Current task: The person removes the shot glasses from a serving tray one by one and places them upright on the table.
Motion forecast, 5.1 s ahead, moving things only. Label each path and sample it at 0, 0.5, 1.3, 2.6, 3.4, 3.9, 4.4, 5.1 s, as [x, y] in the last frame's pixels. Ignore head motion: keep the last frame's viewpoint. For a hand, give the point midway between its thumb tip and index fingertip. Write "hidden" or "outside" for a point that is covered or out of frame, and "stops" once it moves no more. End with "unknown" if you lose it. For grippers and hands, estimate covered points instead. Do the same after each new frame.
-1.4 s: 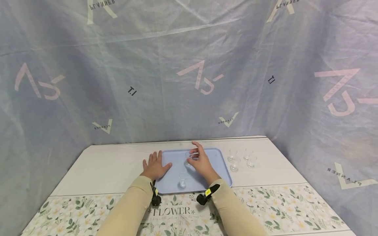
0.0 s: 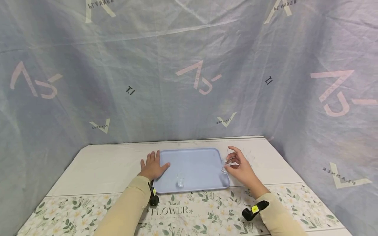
clear shot glass: [226, 167] [238, 170] [238, 174] stops
right hand: [227, 157] [238, 159] [239, 163] [238, 150] [204, 153] [189, 163] [182, 170] [181, 170]

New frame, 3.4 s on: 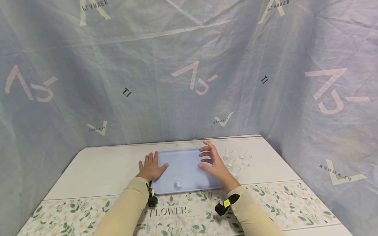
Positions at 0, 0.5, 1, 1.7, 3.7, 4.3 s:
clear shot glass: [178, 182] [178, 182] [178, 182] [180, 181] [252, 160] hidden
right hand: [201, 153] [187, 163] [179, 171] [179, 170] [255, 151] unknown

